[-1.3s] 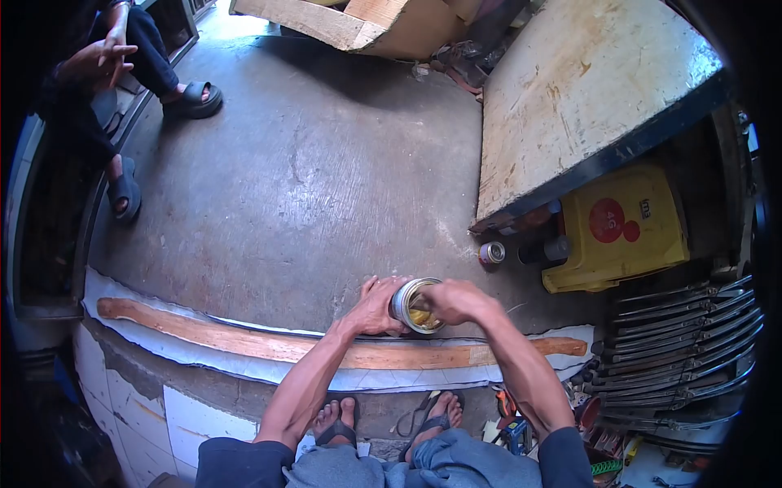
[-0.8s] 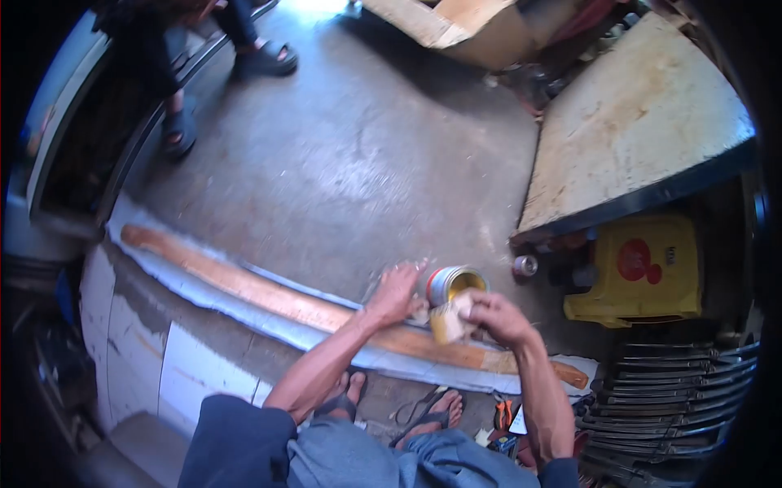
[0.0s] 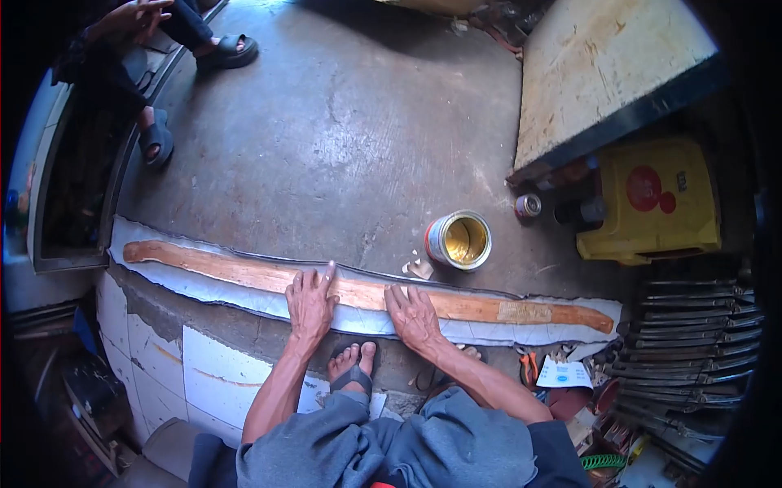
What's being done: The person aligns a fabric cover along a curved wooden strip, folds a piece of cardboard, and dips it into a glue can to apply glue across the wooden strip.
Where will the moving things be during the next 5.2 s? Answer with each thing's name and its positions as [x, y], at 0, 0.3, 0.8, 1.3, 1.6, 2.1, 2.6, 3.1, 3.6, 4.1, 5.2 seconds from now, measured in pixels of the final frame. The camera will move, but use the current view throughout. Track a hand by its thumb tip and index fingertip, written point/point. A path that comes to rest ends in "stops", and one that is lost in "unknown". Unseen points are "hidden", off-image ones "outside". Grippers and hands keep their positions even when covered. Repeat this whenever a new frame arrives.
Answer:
open metal glue can: [458, 240] [458, 240] [458, 240] [458, 240] [458, 240] [458, 240] [458, 240] [458, 240] [458, 240] [468, 236] [458, 281]
small folded cardboard piece: [398, 290] [417, 294] [437, 301] hidden hidden hidden hidden hidden [519, 255] [540, 242] hidden
left hand: [336, 300]/[334, 267] [334, 299]/[334, 260] [330, 298]/[338, 261] [330, 300]/[338, 266] [331, 300]/[339, 267] [330, 297]/[339, 264] [333, 296]/[338, 264] [332, 301]/[338, 268] [411, 287]/[404, 235] [467, 270]/[465, 213] [440, 319]/[476, 253]
right hand: [397, 309]/[392, 289] [414, 311]/[412, 288] [441, 322]/[436, 299] [376, 299]/[374, 295] [394, 306]/[396, 306] [501, 323]/[501, 308] [456, 320]/[453, 309] [520, 308]/[520, 303] [523, 268]/[520, 245] [540, 252]/[539, 234] [470, 299]/[467, 291]

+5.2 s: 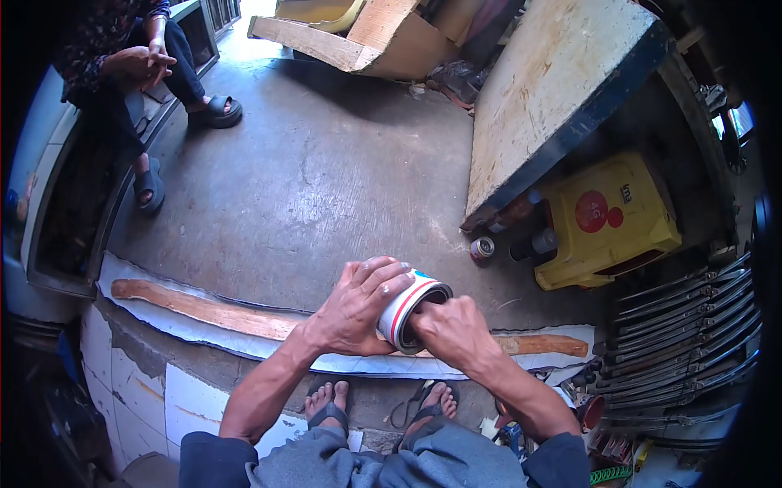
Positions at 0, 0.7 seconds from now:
left hand: [396, 341]/[415, 277] [399, 356]/[427, 299]
right hand: [420, 321]/[417, 315] [415, 347]/[403, 325]

